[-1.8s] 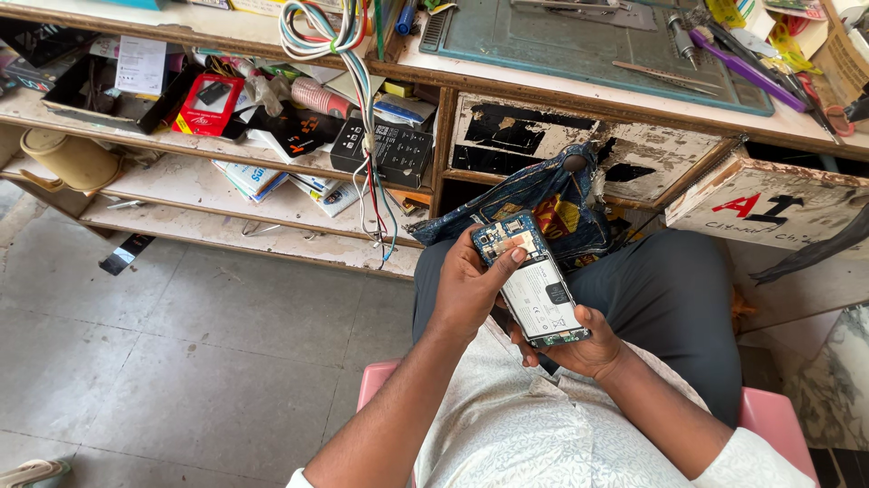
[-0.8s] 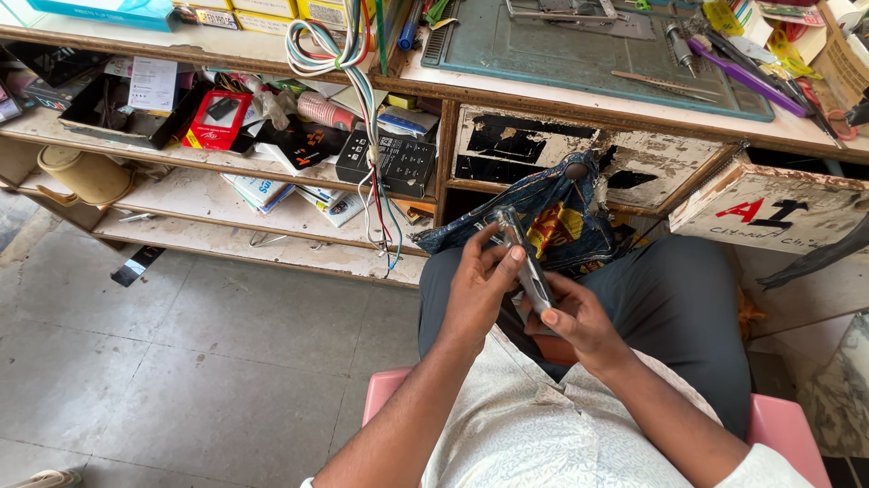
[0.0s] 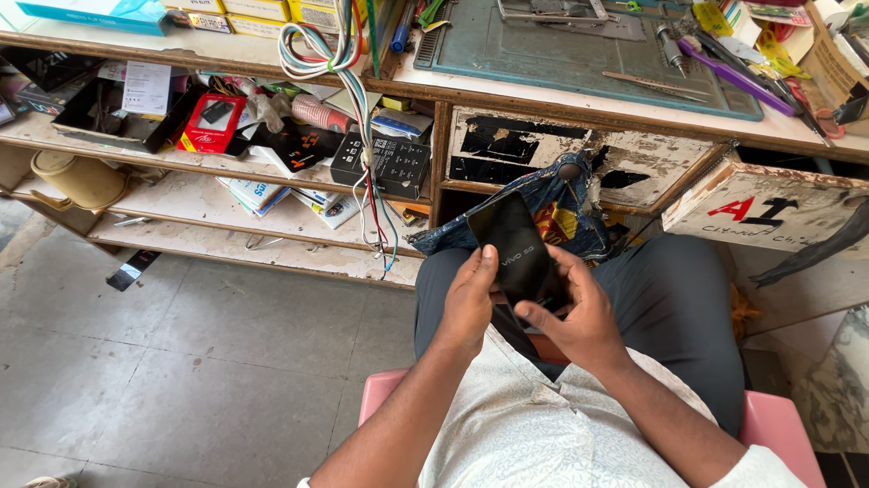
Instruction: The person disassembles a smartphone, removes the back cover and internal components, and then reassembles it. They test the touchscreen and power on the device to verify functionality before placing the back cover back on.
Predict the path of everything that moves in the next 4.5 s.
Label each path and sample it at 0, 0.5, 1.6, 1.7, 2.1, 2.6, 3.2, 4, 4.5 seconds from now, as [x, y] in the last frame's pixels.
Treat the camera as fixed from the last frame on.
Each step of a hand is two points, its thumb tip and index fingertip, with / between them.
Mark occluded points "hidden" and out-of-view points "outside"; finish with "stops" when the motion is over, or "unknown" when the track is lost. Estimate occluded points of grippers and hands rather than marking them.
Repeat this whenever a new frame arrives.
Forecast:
smartphone with back cover removed: [517, 258] [500, 266] [508, 262] [509, 263] [522, 272] [531, 275] [535, 279] [531, 282] [527, 285]
left hand: [487, 245]/[513, 244] [460, 237]/[492, 236] [538, 283]/[507, 241] [540, 284]/[512, 240] [548, 297]/[530, 248] [541, 294]/[541, 255] [544, 289]/[557, 272] [540, 294]/[553, 271] [527, 292]/[554, 298]
right hand: [520, 309]/[547, 251] [542, 287]/[527, 274] [522, 324]/[526, 282] [527, 318]/[528, 280] [550, 300]/[545, 277] [528, 326]/[542, 282] [532, 324]/[544, 282] [529, 329]/[542, 293] [527, 323]/[538, 296]

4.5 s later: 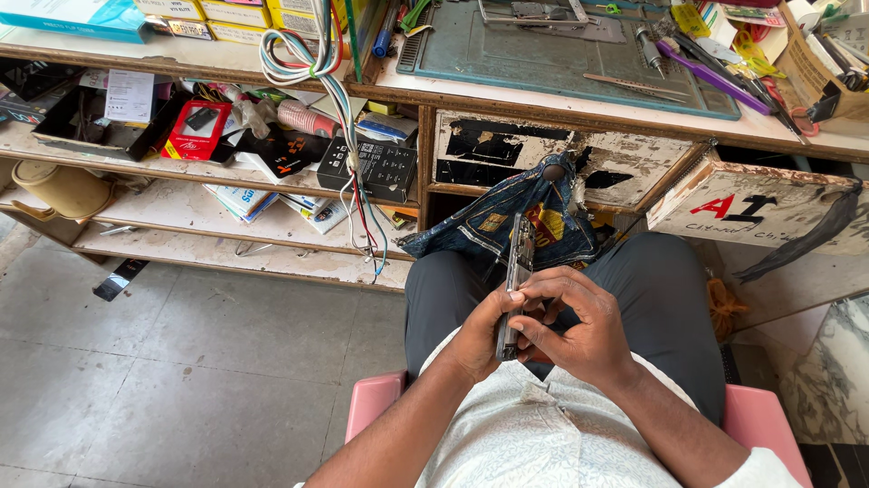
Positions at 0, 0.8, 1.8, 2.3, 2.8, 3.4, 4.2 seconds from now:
left hand: [515, 293]/[542, 298] [502, 287]/[542, 314] [503, 289]/[538, 312] [522, 299]/[547, 275] [527, 299]/[545, 268] [545, 310]/[539, 265] [545, 306]/[523, 265]
right hand: [515, 324]/[526, 296] [517, 320]/[523, 305] [517, 319]/[523, 306] [533, 306]/[530, 301] [537, 303]/[531, 298] [547, 298]/[534, 296] [544, 296]/[537, 291]

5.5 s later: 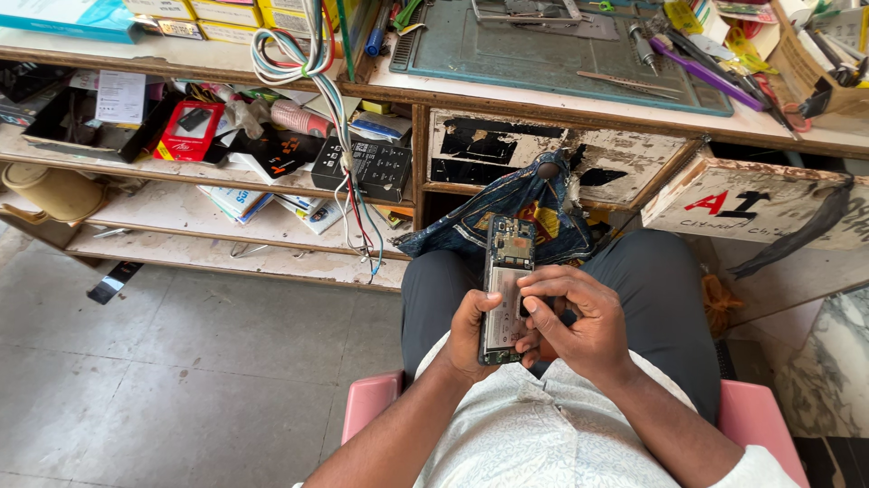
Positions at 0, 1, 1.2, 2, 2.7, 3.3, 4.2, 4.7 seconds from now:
left hand: [493, 291]/[532, 305] [490, 281]/[535, 295] [490, 281]/[537, 294] [499, 284]/[534, 314] [497, 286]/[530, 306] [498, 287]/[531, 305] [539, 296]/[522, 267] [544, 297]/[490, 252]
right hand: [530, 303]/[527, 295] [537, 293]/[537, 274] [537, 294]/[537, 275] [534, 297]/[532, 284] [534, 296]/[530, 283] [532, 296]/[530, 283] [544, 288]/[529, 284] [532, 293]/[523, 281]

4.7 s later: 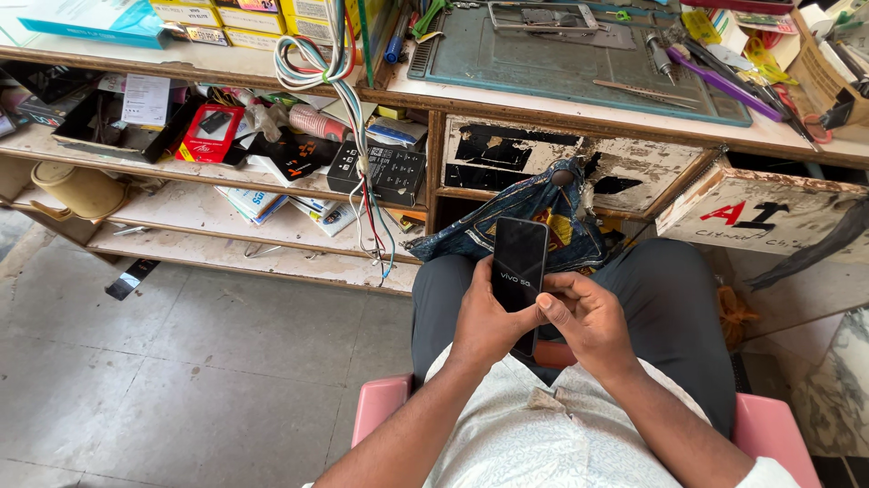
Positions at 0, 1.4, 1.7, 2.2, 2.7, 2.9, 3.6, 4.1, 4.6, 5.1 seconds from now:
smartphone with back cover removed: [517, 282] [541, 273] [542, 280] [539, 286] [532, 287] stops
left hand: [557, 304]/[504, 258] [529, 279]/[531, 252] [554, 300]/[507, 240] [556, 296]/[514, 254] [550, 293]/[516, 255] [552, 291]/[510, 255] stops
right hand: [545, 300]/[536, 288] [521, 317]/[551, 251] [544, 324]/[532, 268] [562, 309]/[525, 301] [555, 315]/[525, 299] [558, 307]/[526, 298] [554, 311]/[528, 302] [550, 312]/[523, 302] [546, 318]/[520, 303] [544, 321]/[518, 299]

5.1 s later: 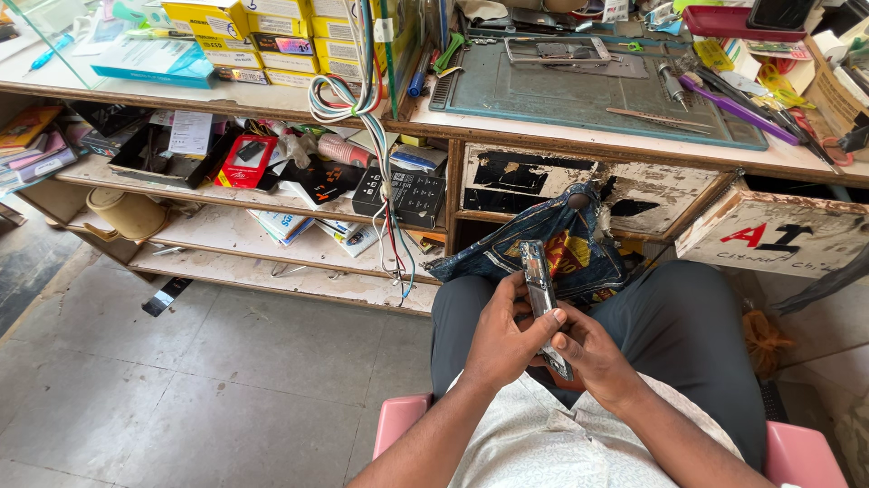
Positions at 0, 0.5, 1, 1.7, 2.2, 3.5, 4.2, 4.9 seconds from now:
left hand: [564, 311]/[527, 270] [563, 312]/[525, 271] [561, 311]/[527, 272] [559, 312]/[529, 272] [562, 310]/[530, 270] [563, 314]/[534, 271] [564, 311]/[532, 271] [493, 279]/[539, 264]
right hand: [560, 339]/[534, 319] [559, 340]/[534, 317] [557, 338]/[531, 313] [557, 336]/[531, 313] [559, 336]/[536, 313] [557, 342]/[536, 307] [556, 339]/[536, 322] [524, 349]/[549, 286]

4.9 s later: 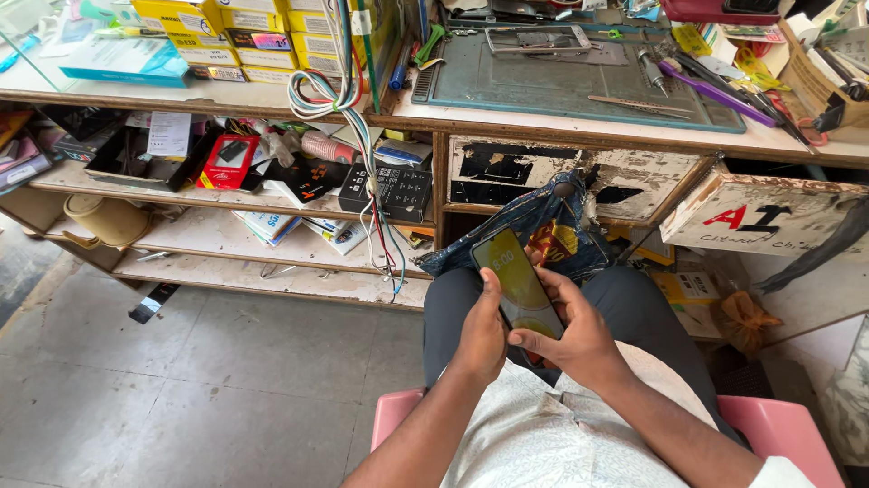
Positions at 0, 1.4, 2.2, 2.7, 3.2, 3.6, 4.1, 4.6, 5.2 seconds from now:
left hand: [480, 269]/[526, 253] [436, 261]/[525, 253] [436, 264]/[515, 260] [437, 264]/[524, 257] [440, 263]/[529, 261] [466, 263]/[525, 249] [439, 263]/[531, 243] [435, 268]/[531, 250] [434, 271]/[529, 248]
right hand: [514, 338]/[537, 275] [521, 353]/[517, 291] [513, 389]/[501, 350] [526, 341]/[525, 294] [511, 384]/[541, 277] [513, 371]/[569, 263] [513, 364]/[578, 257] [512, 363]/[571, 258] [511, 366]/[566, 261]

